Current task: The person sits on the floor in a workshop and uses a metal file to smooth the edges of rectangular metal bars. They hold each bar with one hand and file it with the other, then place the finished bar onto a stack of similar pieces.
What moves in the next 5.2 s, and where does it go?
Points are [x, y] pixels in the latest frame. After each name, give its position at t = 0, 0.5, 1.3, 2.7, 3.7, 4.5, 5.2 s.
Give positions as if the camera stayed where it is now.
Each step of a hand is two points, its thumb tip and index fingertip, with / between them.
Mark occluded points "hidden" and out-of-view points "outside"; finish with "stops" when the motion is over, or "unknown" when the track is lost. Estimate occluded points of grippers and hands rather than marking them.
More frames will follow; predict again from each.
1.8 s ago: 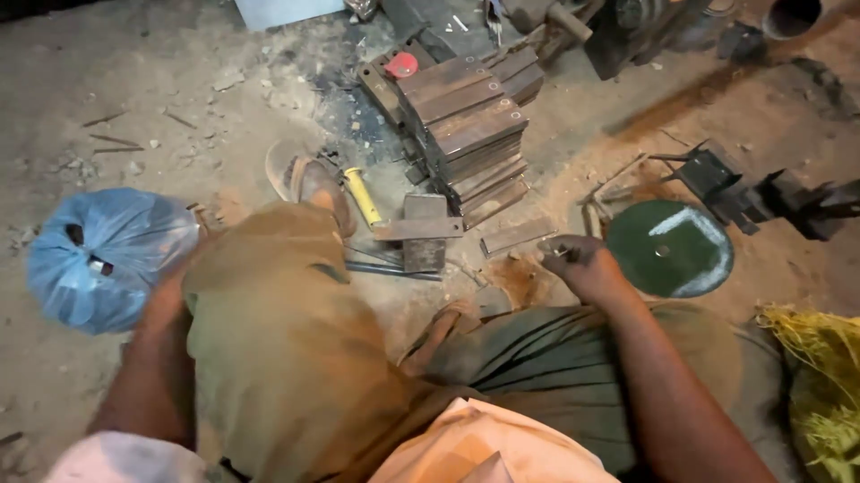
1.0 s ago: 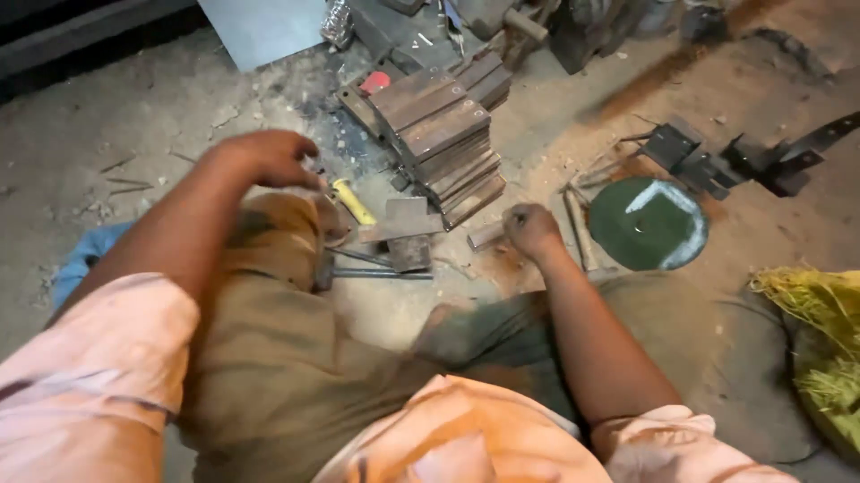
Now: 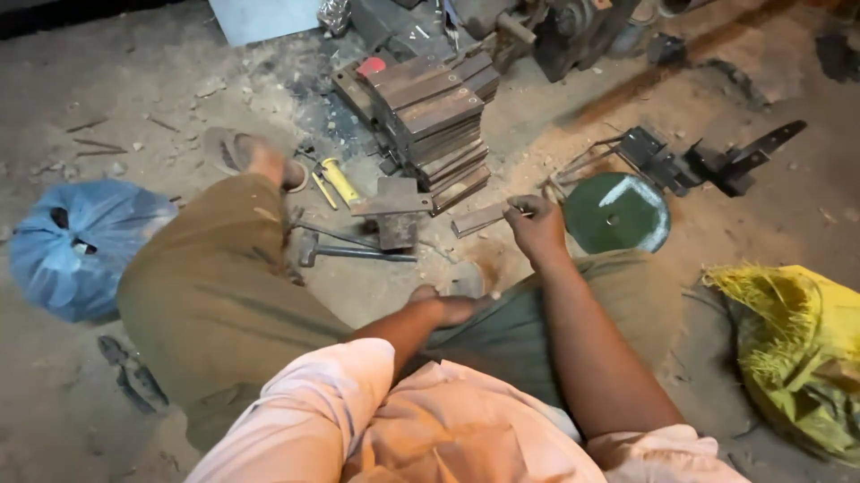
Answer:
small thin chalk marker: [524, 211] [505, 220] hidden hidden hidden hidden hidden
left hand: [493, 300]/[477, 303] [463, 303]/[441, 316] [411, 334]/[405, 332] [392, 340]/[395, 326] [394, 343]/[391, 335] [372, 245]/[364, 216] [371, 235]/[371, 212]
right hand: [505, 207]/[510, 198] [486, 219]/[489, 211] [492, 199]/[497, 193] [619, 151]/[626, 142] [591, 167]/[594, 159] [473, 203]/[489, 219] [476, 204]/[486, 217]

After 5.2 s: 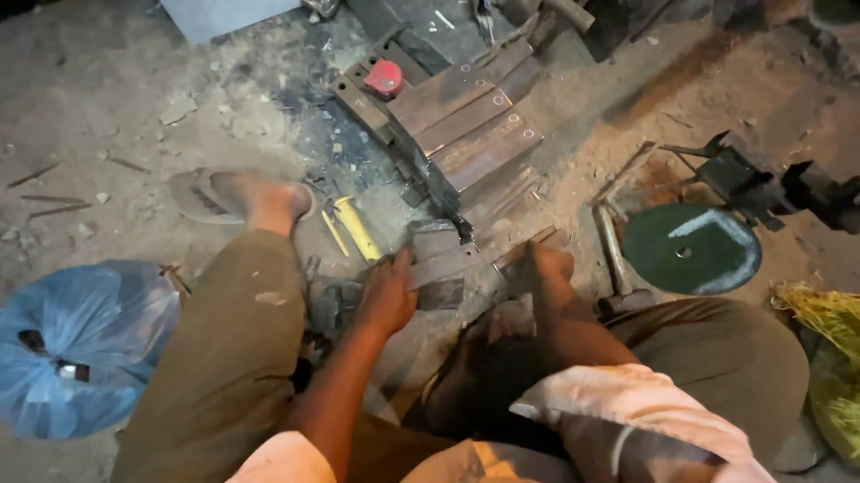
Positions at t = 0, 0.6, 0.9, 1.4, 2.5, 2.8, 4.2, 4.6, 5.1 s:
flat metal template bar with a hole: [433, 268] [386, 229] [386, 241] [446, 265] [438, 265] stops
rusty rectangular metal bar: [525, 251] [456, 263] [423, 271] hidden hidden hidden hidden hidden hidden
left hand: [411, 289]/[407, 261] [384, 268]/[368, 234] [385, 276]/[368, 241] [427, 285]/[427, 252] [406, 288]/[405, 261] [398, 290]/[390, 248] [396, 289]/[380, 246] [403, 286]/[398, 255] [403, 286]/[398, 258]
right hand: [525, 230]/[534, 241] [472, 287]/[467, 253] [438, 282]/[424, 255] [499, 278]/[487, 231] [485, 260]/[478, 248] [486, 261]/[480, 245] [481, 270]/[485, 254] [483, 263]/[475, 242] [480, 269]/[476, 247]

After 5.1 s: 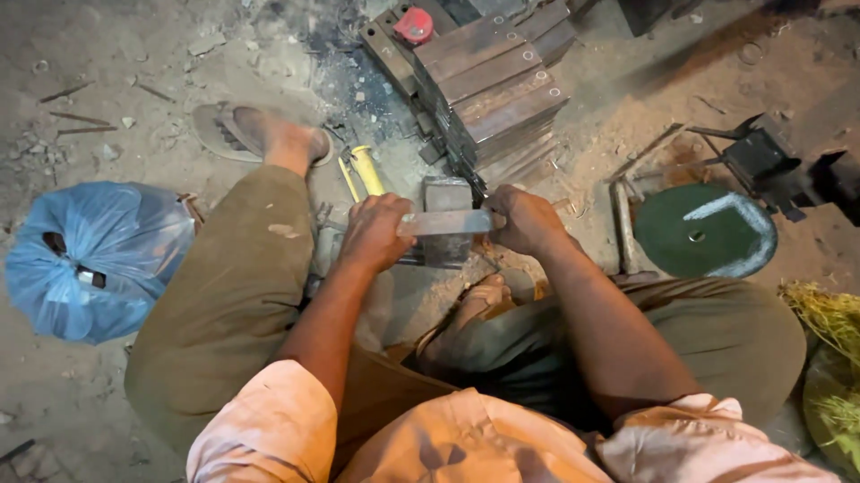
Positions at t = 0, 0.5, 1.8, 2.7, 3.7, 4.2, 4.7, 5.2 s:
small thin chalk marker: hidden hidden hidden hidden [496, 219] [494, 222] [493, 223] [488, 199]
left hand: [412, 241]/[410, 212] [407, 244]/[387, 198] [399, 243]/[381, 198] [409, 236]/[414, 214] [469, 237]/[470, 206] [467, 234]/[471, 209] stops
right hand: [490, 233]/[488, 211] [495, 239]/[498, 217] [494, 232]/[495, 224] [486, 233]/[483, 210] [503, 222]/[500, 214] [493, 224]/[491, 215] [493, 223]/[493, 216] [494, 215]/[492, 217]

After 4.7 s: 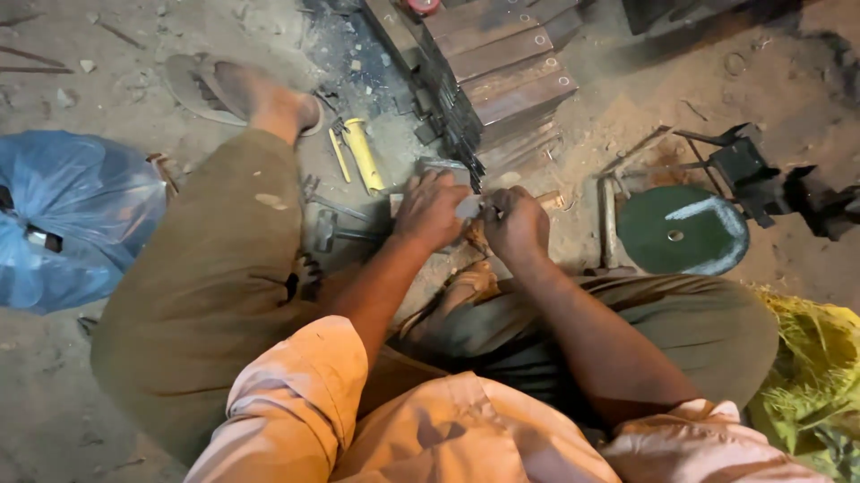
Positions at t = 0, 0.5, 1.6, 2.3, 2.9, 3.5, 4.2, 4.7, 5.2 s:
flat metal template bar with a hole: [438, 207] [439, 206] [438, 208] [439, 208] [436, 209] [436, 210] [443, 204] [343, 212] [362, 232]
rusty rectangular metal bar: hidden hidden hidden hidden hidden hidden hidden [446, 235] [464, 169]
small thin chalk marker: [489, 208] [484, 184] hidden hidden hidden hidden [552, 173] [549, 112] [546, 42]
left hand: [460, 216]/[468, 193] [457, 213]/[466, 198] [460, 211]/[471, 194] [458, 216]/[468, 195] [460, 217]/[459, 204] [455, 216]/[468, 195] [451, 221]/[456, 191] [363, 237]/[339, 200] [380, 254]/[362, 217]
right hand: [489, 208]/[490, 201] [489, 200]/[487, 202] [491, 213]/[485, 208] [491, 205]/[488, 203] [471, 204]/[471, 198] [487, 222]/[481, 213] [547, 174]/[549, 173] [454, 233]/[448, 199] [482, 190]/[476, 162]

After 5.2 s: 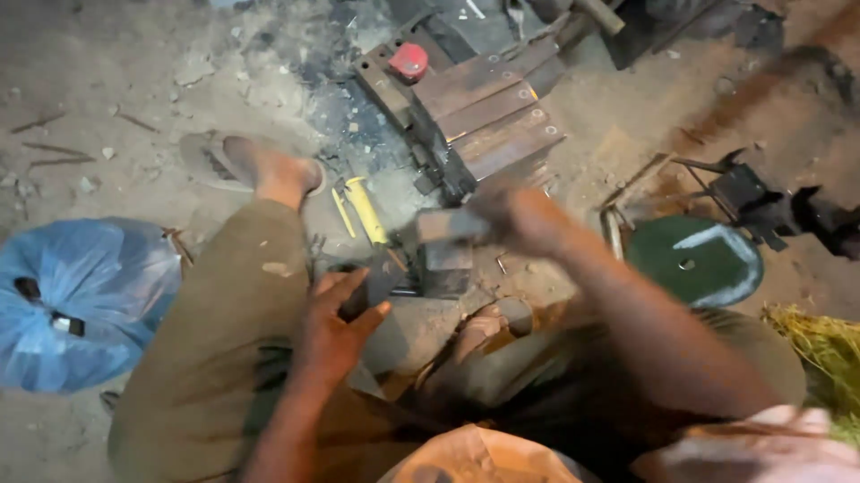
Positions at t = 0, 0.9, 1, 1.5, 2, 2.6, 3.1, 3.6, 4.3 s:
flat metal template bar with a hole: [365, 291] [388, 296] [390, 297] [391, 300] [401, 314] [405, 314] [401, 304] [390, 296] [422, 287]
rusty rectangular metal bar: [460, 224] [491, 136] [492, 136] [503, 132] stops
rusty rectangular metal bar: [538, 249] [538, 249] [538, 249] [538, 249] [538, 249] [538, 247] [580, 200] [450, 248] [459, 260]
left hand: [384, 311]/[364, 276] [395, 321]/[381, 284] [396, 321]/[383, 284] [398, 326]/[386, 287] [409, 336]/[401, 298] [414, 336]/[408, 299] [411, 325]/[403, 290] [399, 314]/[388, 281] [425, 304]/[428, 270]
right hand: [481, 238]/[473, 211] [522, 142]/[497, 116] [522, 140]/[496, 114] [543, 111]/[543, 85] [531, 235]/[551, 245] [533, 239]/[556, 257] [566, 184]/[598, 186] [452, 255]/[443, 227] [527, 228]/[536, 206]

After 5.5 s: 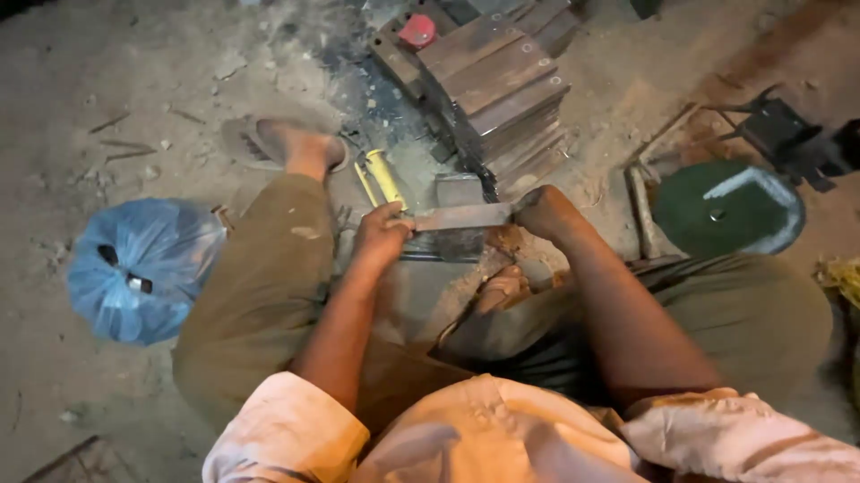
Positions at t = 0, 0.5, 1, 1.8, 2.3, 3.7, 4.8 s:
left hand: [409, 223]/[402, 201] [417, 219]/[408, 198] [432, 235]/[430, 206] [433, 232]/[432, 206] [422, 233]/[411, 193] [426, 237]/[410, 199] [432, 229]/[438, 209]
right hand: [511, 218]/[517, 213] [511, 218]/[514, 210] [514, 226]/[506, 195] [514, 222]/[510, 195] [518, 229]/[519, 216] [515, 230]/[521, 214] [515, 224]/[507, 195]

